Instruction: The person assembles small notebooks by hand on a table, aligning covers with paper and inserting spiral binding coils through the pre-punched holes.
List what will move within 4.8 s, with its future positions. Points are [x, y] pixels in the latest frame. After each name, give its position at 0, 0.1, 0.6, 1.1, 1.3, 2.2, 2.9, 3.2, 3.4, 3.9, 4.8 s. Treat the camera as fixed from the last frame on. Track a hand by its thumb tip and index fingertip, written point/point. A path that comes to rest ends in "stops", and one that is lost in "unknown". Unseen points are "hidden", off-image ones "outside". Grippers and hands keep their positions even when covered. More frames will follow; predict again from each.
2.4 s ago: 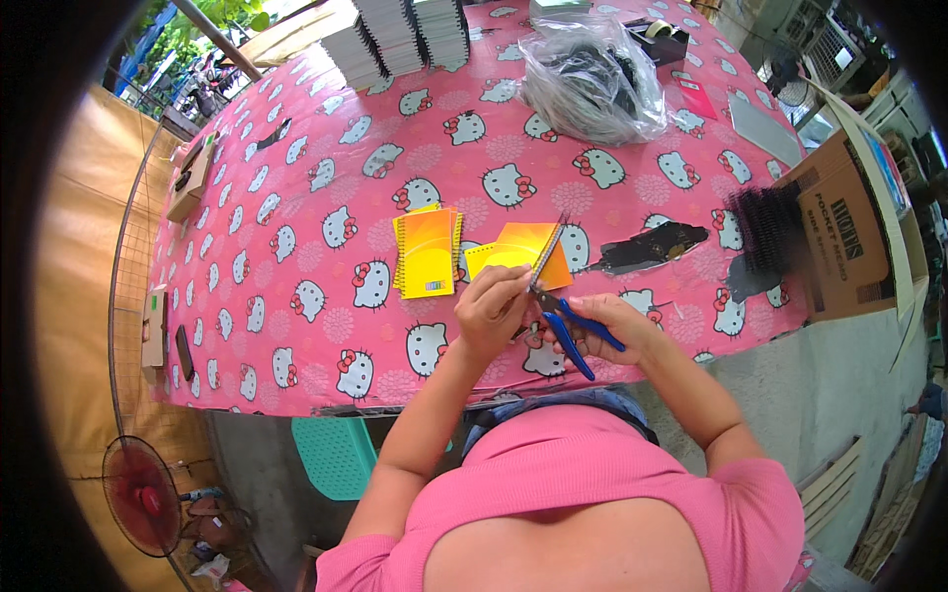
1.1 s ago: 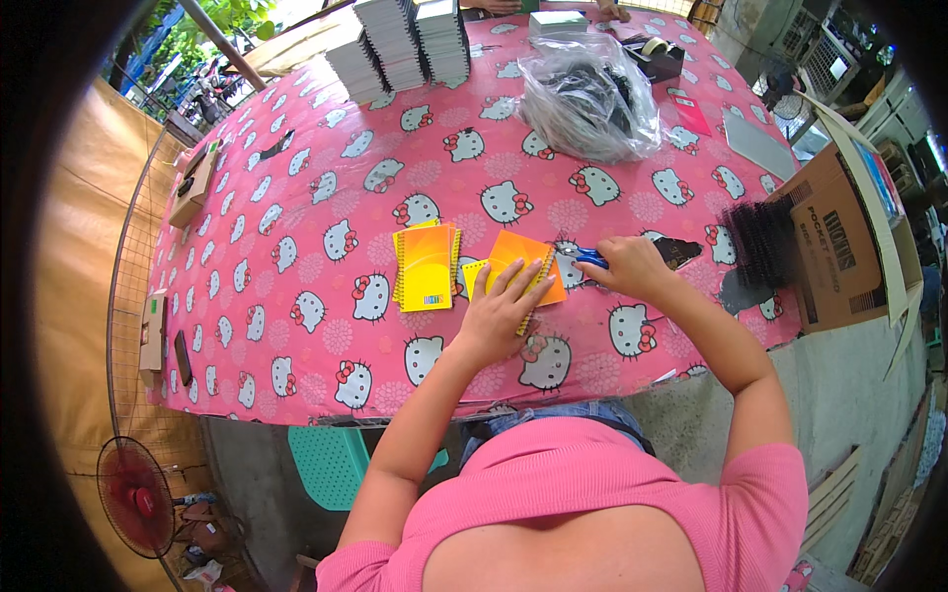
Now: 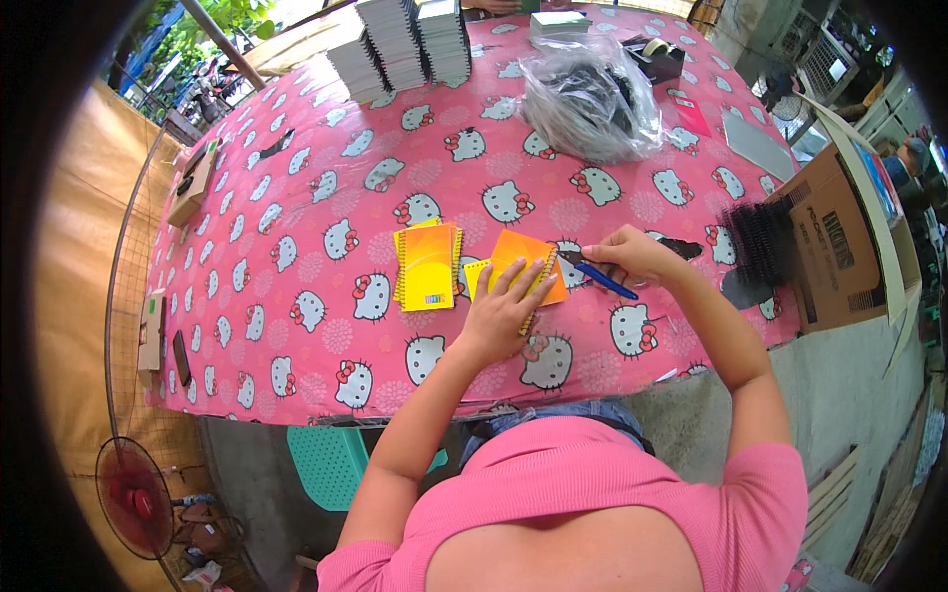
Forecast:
blue-handled cutting pliers: [595, 269] [601, 269] [611, 240] stops
yellow-orange pocket notebook: [517, 272] [517, 272] [467, 256] [437, 249] [415, 274] [418, 261] stops
yellow-orange pocket notebook: [519, 276] [519, 276] [519, 276] [519, 276] [519, 276] [532, 267] [531, 273] [556, 271] [566, 272] [562, 274] [556, 261]
spiral binding coil: hidden hidden hidden hidden hidden hidden [565, 266] [542, 268] [544, 269] [539, 267] [524, 254]
left hand: [532, 315]/[552, 274] [533, 314]/[551, 273] [436, 226]/[425, 207] [398, 241]/[417, 217] [397, 249]/[425, 258] [529, 260]/[529, 249] [543, 280]/[535, 268] [529, 277]/[526, 265] [532, 277]/[532, 264] [532, 277]/[531, 261] [537, 271]/[530, 234]
right hand: [588, 261]/[602, 267] [590, 257]/[600, 270] [581, 198]/[584, 178] [648, 50]/[654, 45] [647, 43]/[660, 36] [639, 243]/[631, 228] [567, 280]/[568, 262] [554, 271]/[563, 256] [553, 267]/[566, 252] [546, 271]/[556, 258] [552, 285]/[558, 275]

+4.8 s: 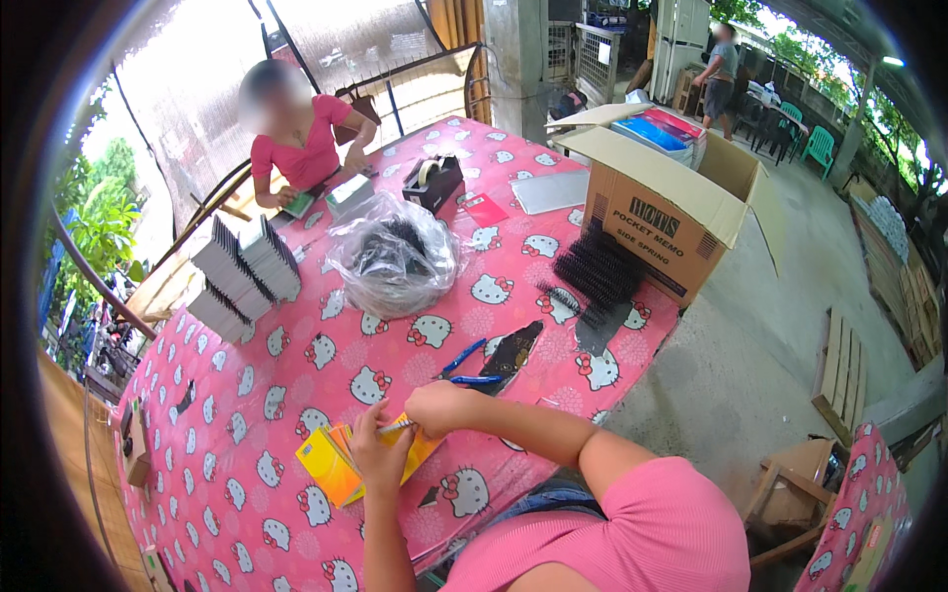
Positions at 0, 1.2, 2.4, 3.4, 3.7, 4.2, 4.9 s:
blue-handled cutting pliers: [464, 369] [464, 369] [448, 436] [452, 394] [443, 392] [447, 393] [460, 401]
yellow-orange pocket notebook: [397, 432] [380, 446] [396, 435] [404, 438] stops
spiral binding coil: [396, 426] [375, 440] [406, 428] [423, 434] stops
left hand: [414, 433]/[391, 410] [376, 446]/[367, 432] [418, 453]/[405, 445] [448, 473]/[431, 430] [438, 475]/[425, 427] [439, 466]/[425, 428] [437, 464]/[422, 426]
right hand: [430, 438]/[432, 426] [402, 454]/[404, 433] [458, 440]/[449, 417] [459, 403]/[454, 382] [451, 401]/[441, 376] [455, 403]/[463, 378] [449, 399]/[462, 399]

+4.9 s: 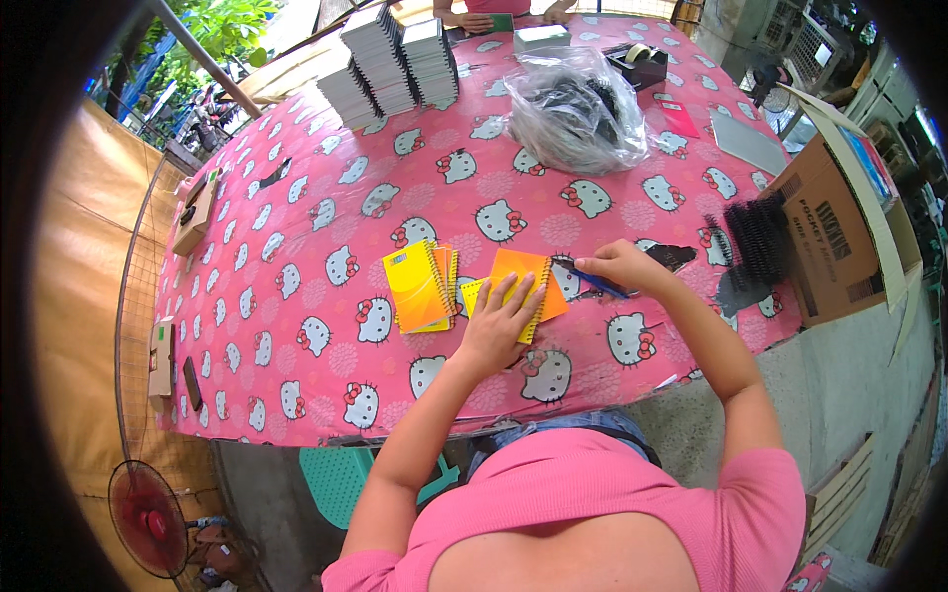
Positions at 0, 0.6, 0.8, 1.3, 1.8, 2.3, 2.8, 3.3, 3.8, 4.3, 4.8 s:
blue-handled cutting pliers: [592, 278] [609, 246] stops
yellow-orange pocket notebook: [517, 290] [428, 274] [426, 274] [408, 281] stops
yellow-orange pocket notebook: [515, 305] [515, 305] [515, 305] [515, 305] [517, 290] [515, 283] [507, 286] [515, 280] [517, 283] [519, 282] [507, 286]
spiral binding coil: [541, 295] [403, 280] [402, 278] [385, 285] stops
left hand: [530, 330]/[540, 284] [402, 295]/[383, 298] [400, 284]/[387, 282] [403, 283]/[383, 270] [520, 267]/[513, 258] [516, 282]/[515, 271] [522, 299]/[523, 288] [519, 291]/[519, 280] [521, 290]/[520, 281] [520, 290]/[520, 280] [514, 296]/[513, 285]
right hand: [580, 271]/[589, 277] [565, 289]/[547, 258] [564, 287]/[547, 261] [600, 187]/[608, 170] [696, 181]/[710, 172] [638, 155]/[644, 144] [604, 82]/[615, 85] [601, 92]/[616, 91] [545, 175]/[536, 155] [646, 119]/[652, 127] [618, 118]/[622, 126]

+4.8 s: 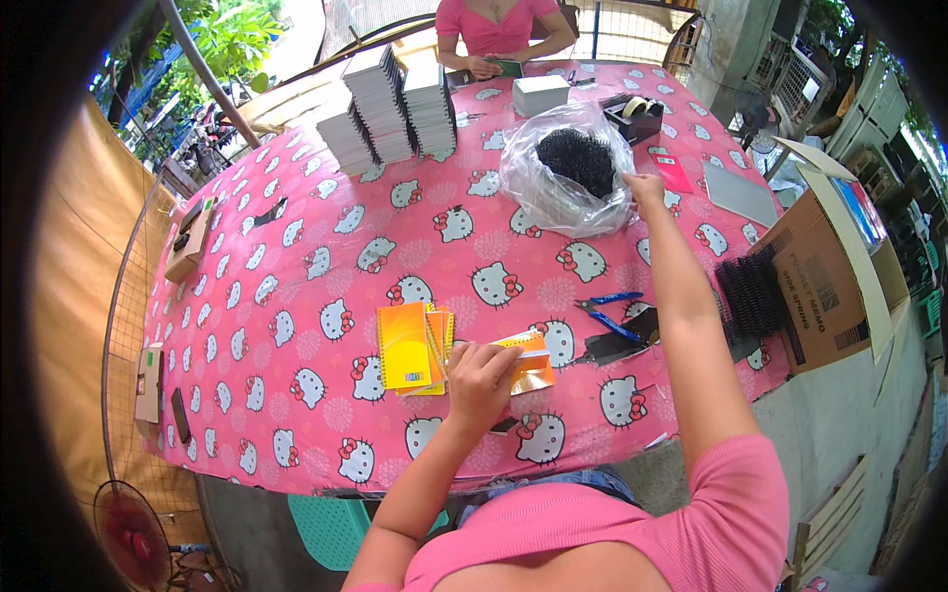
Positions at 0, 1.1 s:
right hand: [625, 172]/[629, 180] [560, 175]/[560, 154]

